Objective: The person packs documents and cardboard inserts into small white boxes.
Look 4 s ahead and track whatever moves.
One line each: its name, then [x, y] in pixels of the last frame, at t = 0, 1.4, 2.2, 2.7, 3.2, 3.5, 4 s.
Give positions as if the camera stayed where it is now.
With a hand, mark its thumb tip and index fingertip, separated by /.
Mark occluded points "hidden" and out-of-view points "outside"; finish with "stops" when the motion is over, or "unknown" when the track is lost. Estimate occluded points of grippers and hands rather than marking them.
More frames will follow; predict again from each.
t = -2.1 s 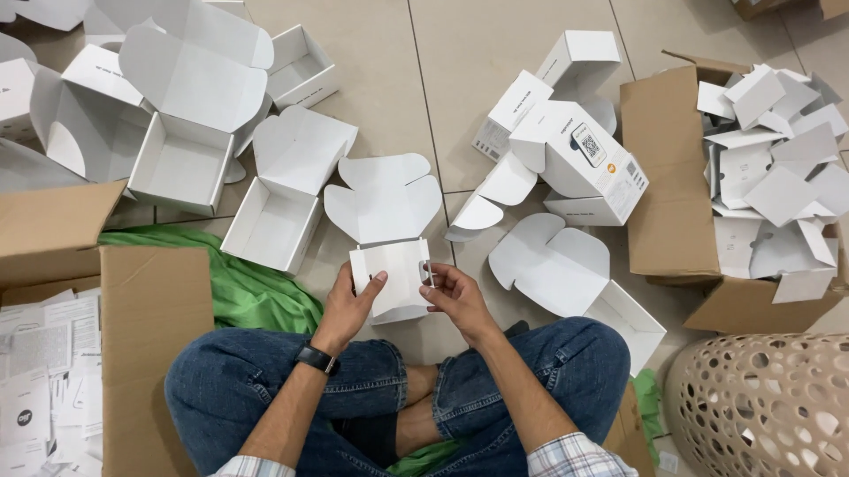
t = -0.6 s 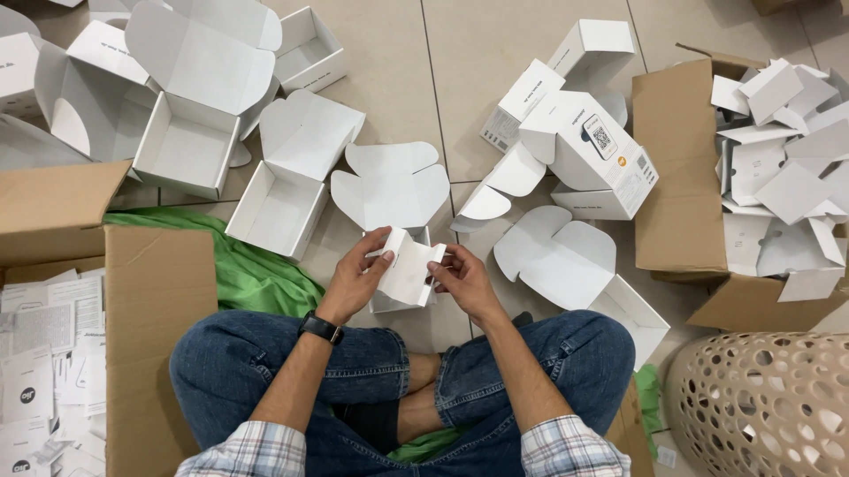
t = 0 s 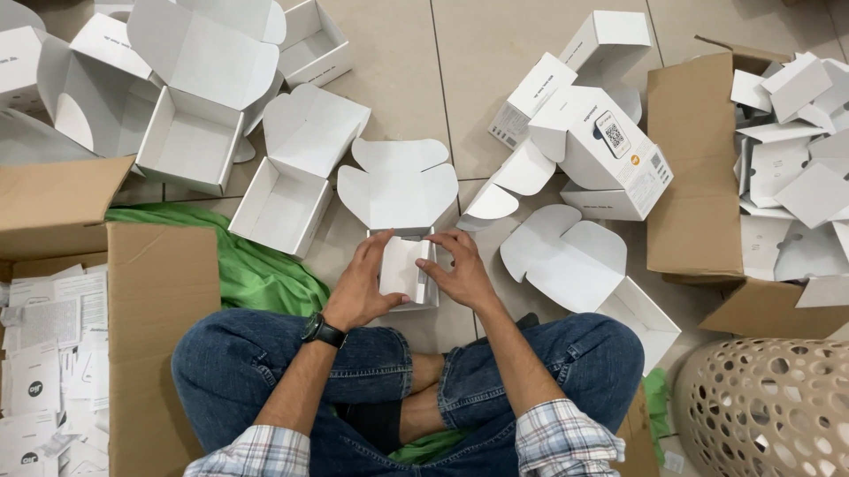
left hand: [404, 299]/[387, 228] [391, 269]/[423, 249] [390, 290]/[380, 239] [375, 288]/[381, 276] [386, 281]/[390, 277] [389, 283]/[389, 268] [397, 287]/[393, 259]
right hand: [419, 263]/[428, 238] [420, 277]/[432, 256] [423, 270]/[429, 250] [425, 269]/[431, 250] [417, 278]/[424, 251] [419, 286]/[427, 252] [419, 284]/[430, 255]

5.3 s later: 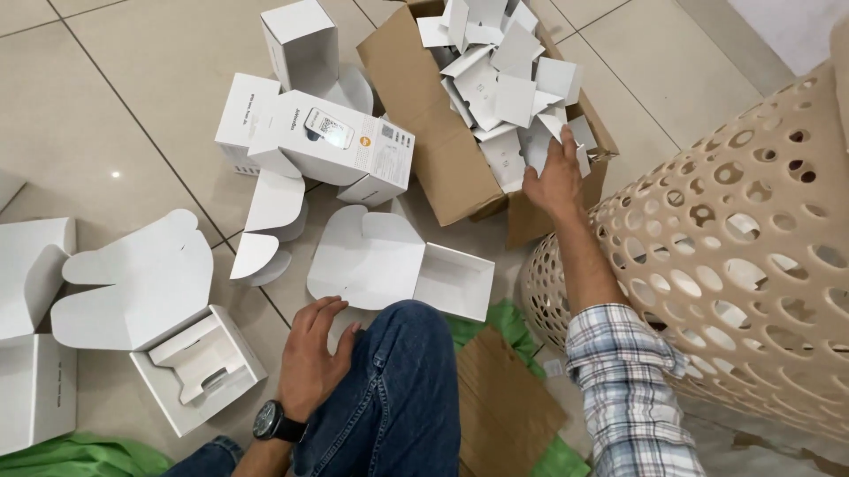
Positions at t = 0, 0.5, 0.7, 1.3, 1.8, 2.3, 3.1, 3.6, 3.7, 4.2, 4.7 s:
white cardboard insert with finger holes: [554, 140] [565, 102] [599, 87] [136, 419] [166, 440] [262, 342] [122, 427] [173, 440] [167, 440] [156, 417] [148, 394]
left hand: [354, 327]/[344, 302] [344, 331]/[332, 305] [334, 337]/[322, 315] [124, 402]/[152, 354] [160, 409]/[168, 394] [213, 406]/[207, 385] [181, 412]/[200, 374] [165, 404]/[205, 386] [156, 405]/[179, 381] [164, 389]/[143, 367] [195, 408]/[149, 361]
right hand: [532, 166]/[555, 138] [550, 137]/[597, 103] [552, 132]/[607, 91] [223, 431]/[226, 411] [215, 457]/[206, 453] [263, 336]/[287, 292] [181, 457]/[159, 418] [219, 380]/[210, 357] [220, 374]/[214, 358] [207, 367]/[203, 344] [204, 338]/[211, 319]

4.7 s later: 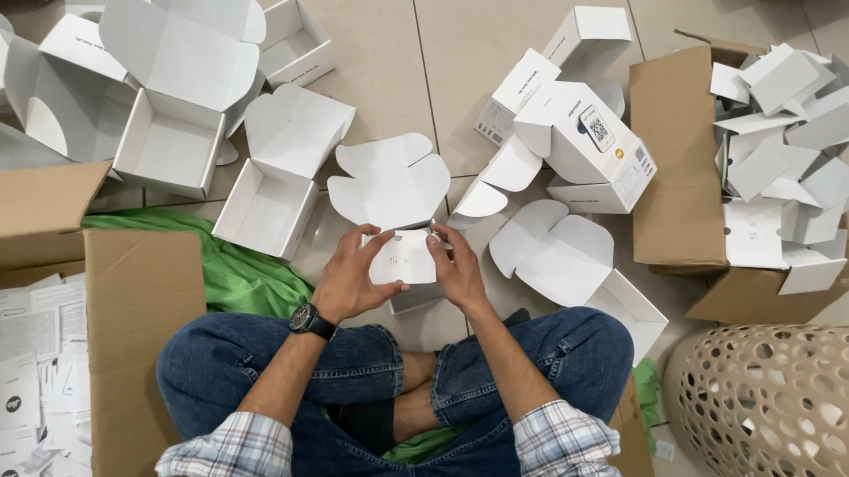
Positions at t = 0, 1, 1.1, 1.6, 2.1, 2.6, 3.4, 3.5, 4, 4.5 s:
left hand: [403, 290]/[388, 233] [404, 285]/[387, 233] [401, 288]/[387, 234] [399, 294]/[389, 239] [397, 291]/[385, 235] [394, 291]/[384, 235] [381, 291]/[392, 250] [380, 292]/[392, 247] [371, 282]/[374, 221] [358, 265]/[368, 219]
right hand: [433, 238]/[433, 226] [438, 278]/[433, 223] [436, 283]/[433, 226] [430, 287]/[432, 226] [425, 285]/[424, 230] [423, 286]/[422, 231] [414, 301]/[417, 251] [410, 302]/[416, 251] [408, 293]/[418, 242] [410, 286]/[419, 237]

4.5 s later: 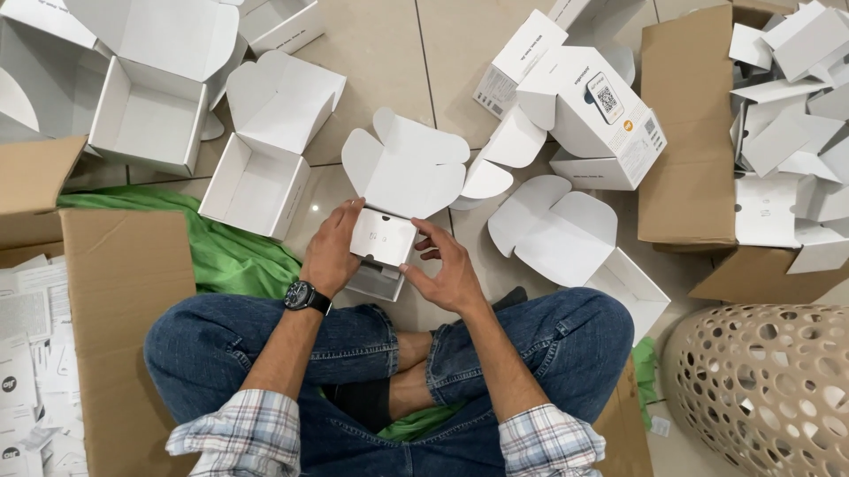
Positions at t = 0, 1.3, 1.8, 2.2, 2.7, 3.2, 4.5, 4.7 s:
white cardboard insert with finger holes: [382, 238] [387, 247] [398, 251] [400, 255] [403, 256] [388, 240] stops
left hand: [350, 247]/[360, 199] [353, 266]/[365, 212] [368, 271]/[391, 211] [377, 267]/[404, 219] [385, 258]/[403, 220] [368, 265]/[370, 201] [348, 253]/[364, 208] [354, 247]/[362, 216]
right hand: [403, 269]/[413, 219] [405, 285]/[407, 240] [403, 288]/[411, 245] [401, 287]/[411, 244] [399, 284]/[409, 242] [396, 272]/[407, 234] [395, 276]/[404, 246] [397, 276]/[404, 257]

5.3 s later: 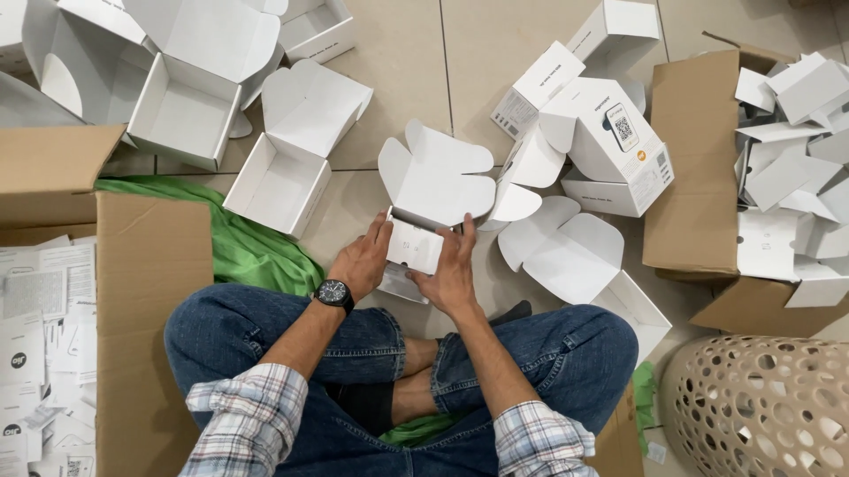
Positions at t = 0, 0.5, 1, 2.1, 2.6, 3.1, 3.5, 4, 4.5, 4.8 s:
small white product box with hinged lid: [423, 216] [423, 212] [421, 211] [423, 221] [419, 225] [422, 228] [416, 248] [415, 246] [410, 255] [419, 247]
left hand: [378, 258]/[383, 229] [388, 259]/[385, 230] [394, 258]/[390, 233] [391, 248]/[387, 208] [371, 229]/[382, 220] [384, 236]/[388, 222] [373, 237]/[382, 226] [386, 264]/[387, 200] [388, 265]/[389, 210] [390, 262]/[390, 201]
right hand: [411, 276]/[440, 233] [423, 261]/[443, 226] [421, 264]/[440, 230] [453, 234]/[459, 228] [456, 238]/[455, 232] [453, 242]/[455, 226] [451, 243]/[451, 228] [452, 245]/[448, 234] [447, 271]/[441, 241] [442, 277]/[450, 214]

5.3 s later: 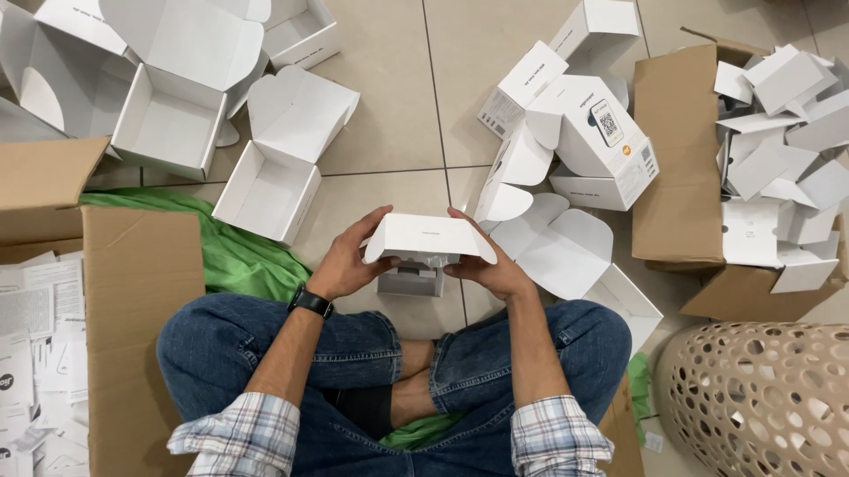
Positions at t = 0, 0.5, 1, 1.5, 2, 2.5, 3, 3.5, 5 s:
small white product box with hinged lid: [419, 249] [421, 253] [424, 251] [422, 254] [421, 254] [421, 262] [423, 271] [416, 248] [412, 243]
left hand: [397, 265]/[390, 206] [397, 285]/[391, 214] [394, 283]/[392, 218] [397, 282]/[393, 220] [390, 280]/[391, 215] [368, 277]/[387, 227] [390, 305]/[396, 233] [389, 270]/[386, 199] [357, 296]/[382, 226]
right hand: [449, 278]/[446, 213] [444, 285]/[446, 220] [446, 278]/[448, 221] [446, 283]/[450, 224] [443, 287]/[451, 224] [456, 295]/[458, 233] [450, 304]/[455, 234] [429, 293]/[451, 215] [461, 271]/[447, 223]

